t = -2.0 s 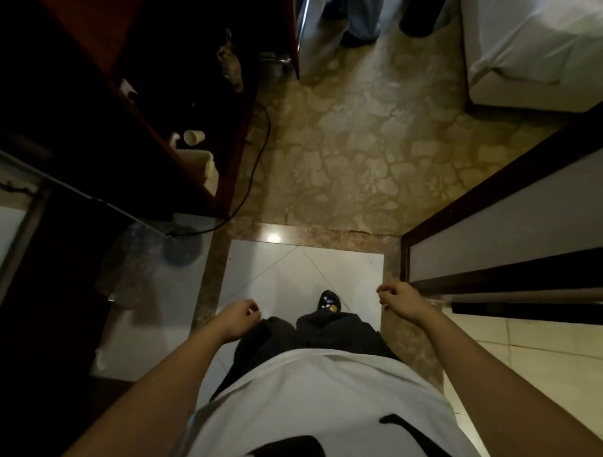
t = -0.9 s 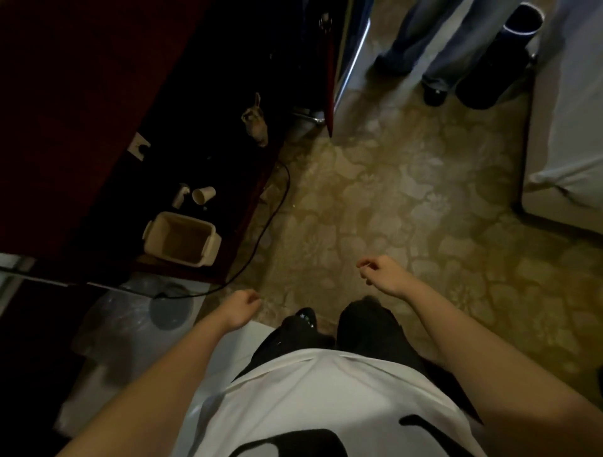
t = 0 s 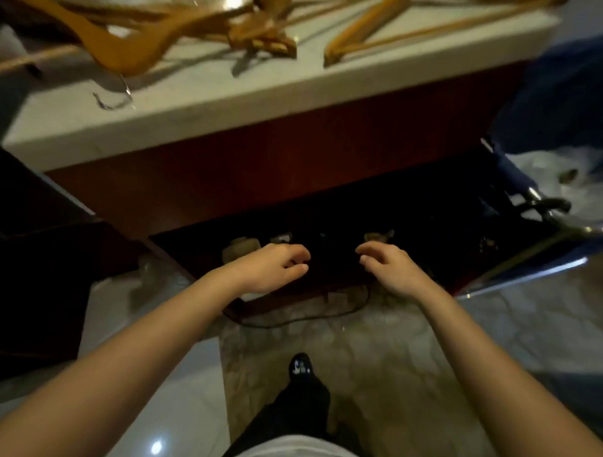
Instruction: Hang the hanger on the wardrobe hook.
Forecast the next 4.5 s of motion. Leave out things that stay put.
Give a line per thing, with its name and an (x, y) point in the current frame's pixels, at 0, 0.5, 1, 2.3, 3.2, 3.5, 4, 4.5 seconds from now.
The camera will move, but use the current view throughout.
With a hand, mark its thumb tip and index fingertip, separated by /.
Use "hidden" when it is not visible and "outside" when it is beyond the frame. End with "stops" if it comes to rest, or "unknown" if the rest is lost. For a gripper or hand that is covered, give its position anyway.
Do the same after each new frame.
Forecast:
wooden hanger: (386, 19) (386, 19) outside outside outside outside outside outside
wooden hanger: (273, 17) (273, 17) (273, 17) (273, 17) (273, 17) (289, 1) (298, 18) (333, 23)
left hand: (310, 264)/(314, 255) (280, 56)/(293, 45) (321, 1)/outside outside outside outside outside outside
right hand: (360, 254)/(353, 248) (308, 44)/(295, 34) outside outside outside outside outside (308, 2)/outside

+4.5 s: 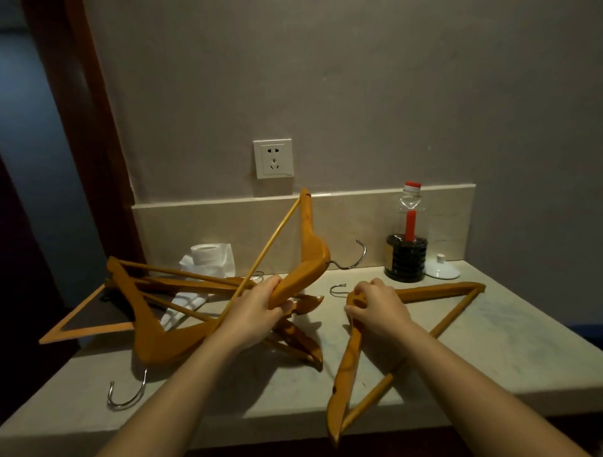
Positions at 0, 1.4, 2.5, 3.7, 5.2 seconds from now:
wooden hanger: (306, 264) (234, 305) (197, 275) (187, 284) (167, 230)
wooden hanger: (367, 306) (445, 306) (329, 293) (321, 307) (444, 285)
wooden hanger: (163, 342) (163, 342) (163, 342) (163, 342) (246, 402)
left hand: (293, 300)/(294, 293) (242, 347)/(249, 342) (221, 305)/(228, 299) (221, 298)/(232, 301) (206, 255)/(211, 247)
right hand: (341, 304)/(350, 292) (423, 349)/(423, 366) (300, 328)/(316, 290) (288, 324)/(311, 331) (408, 304)/(404, 316)

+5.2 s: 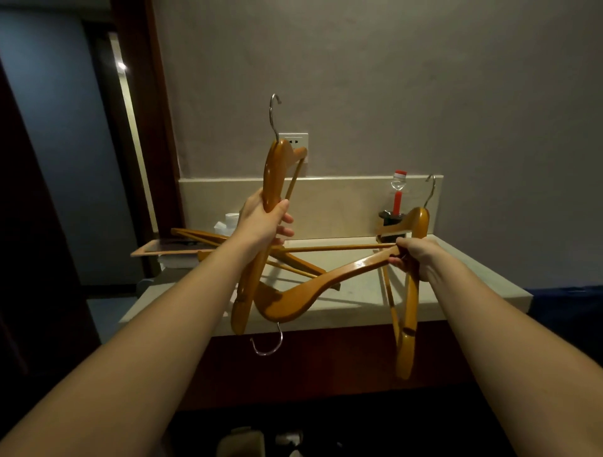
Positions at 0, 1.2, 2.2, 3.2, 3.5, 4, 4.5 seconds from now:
wooden hanger: (275, 179) (343, 215) (268, 206) outside outside outside outside
wooden hanger: (415, 234) (460, 246) (398, 205) outside outside outside outside
wooden hanger: (290, 300) (368, 263) (369, 269) hidden hidden hidden hidden
left hand: (287, 197)/(284, 195) (352, 231)/(349, 229) (279, 236)/(282, 246) outside outside outside outside
right hand: (392, 240)/(389, 249) (448, 244)/(451, 247) (378, 227)/(376, 230) outside outside outside outside

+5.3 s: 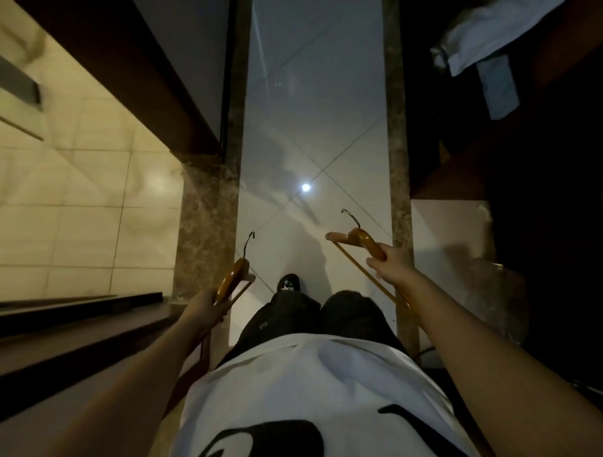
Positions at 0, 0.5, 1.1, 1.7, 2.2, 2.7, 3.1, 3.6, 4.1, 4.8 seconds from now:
wooden hanger: (234, 280) (295, 159) (282, 39) outside outside outside outside outside hidden hidden
wooden hanger: (366, 245) (420, 209) (404, 33) (438, 49) outside outside outside hidden hidden hidden
left hand: (230, 300)/(228, 300) (289, 174)/(288, 174) (281, 54)/(279, 58) outside outside outside outside unknown
right hand: (368, 259)/(366, 250) (419, 203)/(420, 211) (411, 23)/(406, 21) (438, 37)/(438, 42) outside outside outside unknown

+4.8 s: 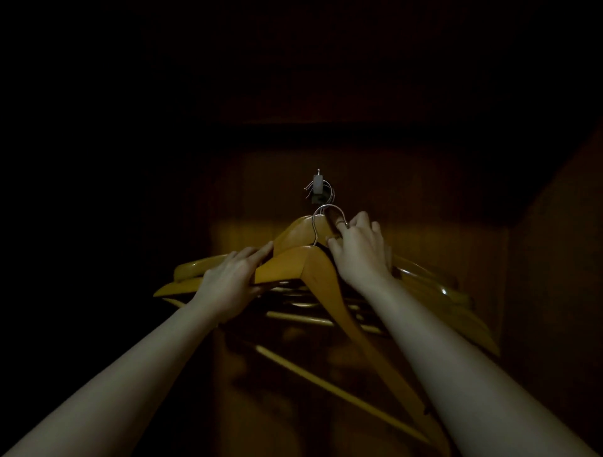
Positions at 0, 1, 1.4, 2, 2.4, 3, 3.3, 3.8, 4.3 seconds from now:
wooden hanger: (306, 269) (290, 408) outside outside outside outside outside (339, 287) (314, 222)
wooden hanger: (316, 231) (312, 260) (312, 260) (312, 260) (312, 260) (312, 260) (312, 260) (312, 260) hidden
left hand: (270, 283)/(273, 232) (219, 453)/(224, 421) outside outside outside outside outside (291, 326)/(294, 274) (280, 242)/(285, 201)
right hand: (328, 233)/(335, 221) outside/(306, 413) outside outside outside outside outside (369, 358)/(362, 274) (341, 245)/(338, 197)

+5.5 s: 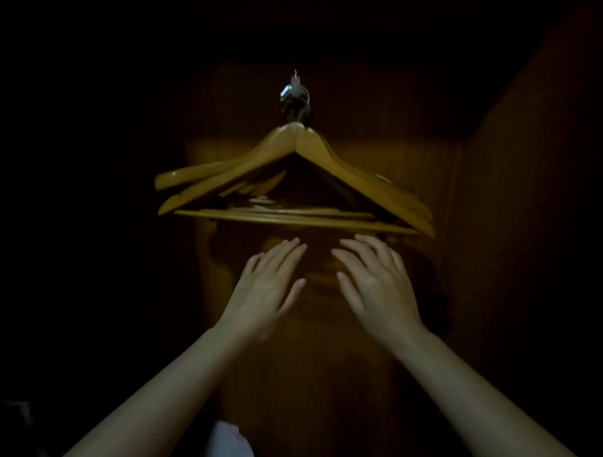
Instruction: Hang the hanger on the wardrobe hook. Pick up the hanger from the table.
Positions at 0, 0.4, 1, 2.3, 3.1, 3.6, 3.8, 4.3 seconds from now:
left hand: (306, 279)/(305, 239) outside unknown
right hand: (340, 271)/(335, 252) outside unknown

